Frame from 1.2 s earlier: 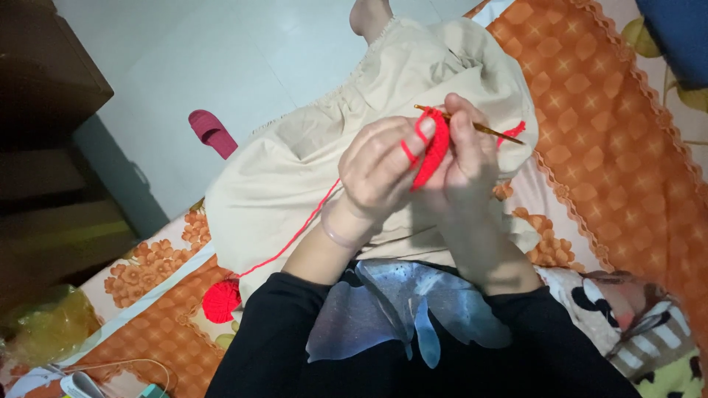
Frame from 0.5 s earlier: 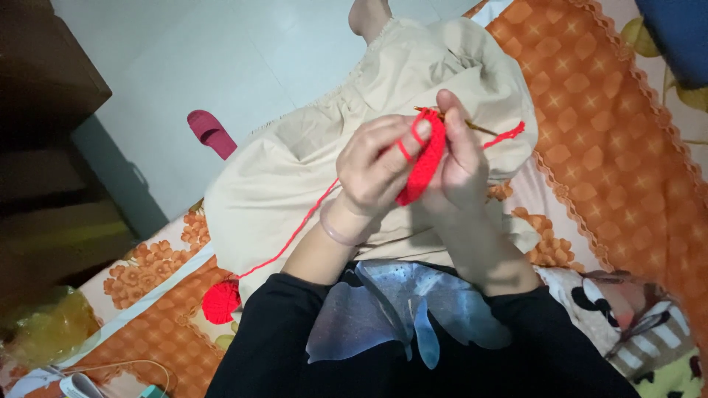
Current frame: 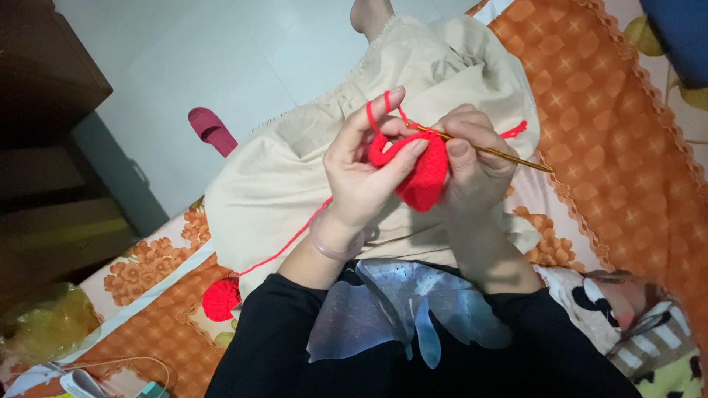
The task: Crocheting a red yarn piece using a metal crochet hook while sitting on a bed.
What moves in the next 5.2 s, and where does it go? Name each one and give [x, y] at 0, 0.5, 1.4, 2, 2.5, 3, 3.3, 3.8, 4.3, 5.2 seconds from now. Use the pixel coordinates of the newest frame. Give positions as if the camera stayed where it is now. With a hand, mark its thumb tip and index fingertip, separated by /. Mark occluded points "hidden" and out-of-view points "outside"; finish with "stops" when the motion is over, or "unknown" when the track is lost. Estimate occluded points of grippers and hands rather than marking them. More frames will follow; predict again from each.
gold metal crochet hook: [479, 147] [501, 164] [493, 131] [494, 132] [495, 120] [514, 120] [525, 140] [480, 197] [488, 183] [477, 138]
red crocheted piece: [420, 169] [414, 170] [420, 172] [424, 166] [421, 168] [426, 169] [426, 168] [424, 147] [418, 153] [424, 169]
left hand: [421, 139]/[390, 87] [411, 150]/[393, 93] [420, 146]/[410, 99] [413, 140]/[404, 99] [400, 138]/[400, 104] [401, 142]/[402, 109] [406, 142]/[402, 109] [412, 141]/[391, 105] [401, 138]/[398, 102] [418, 141]/[416, 118]
right hand: [450, 138]/[448, 125] [459, 156]/[448, 150] [467, 136]/[457, 137] [471, 125]/[458, 127] [471, 119]/[459, 130] [478, 125]/[465, 134] [468, 136]/[458, 141] [439, 163]/[434, 151] [457, 171]/[443, 160] [465, 136]/[451, 135]

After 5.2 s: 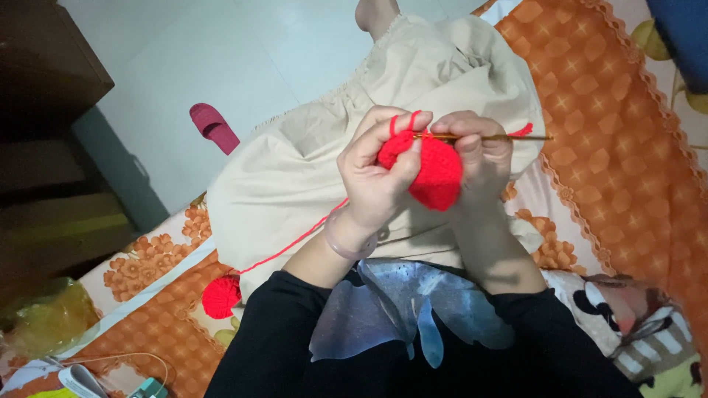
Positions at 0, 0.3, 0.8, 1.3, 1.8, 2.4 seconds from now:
gold metal crochet hook: [482, 137] [484, 145] [501, 124] [516, 116] [514, 146] [480, 127]
red crocheted piece: [428, 168] [429, 169] [454, 182] [448, 163] [437, 165] [434, 158]
left hand: [423, 139]/[422, 115] [425, 141]/[422, 116] [361, 160]/[390, 165] [436, 167]/[415, 77] [429, 148]/[397, 98] [423, 134]/[405, 109]
right hand: [470, 136]/[456, 134] [451, 143]/[445, 136] [486, 131]/[476, 139] [482, 120]/[468, 121] [490, 141]/[477, 131] [467, 115]/[458, 97]

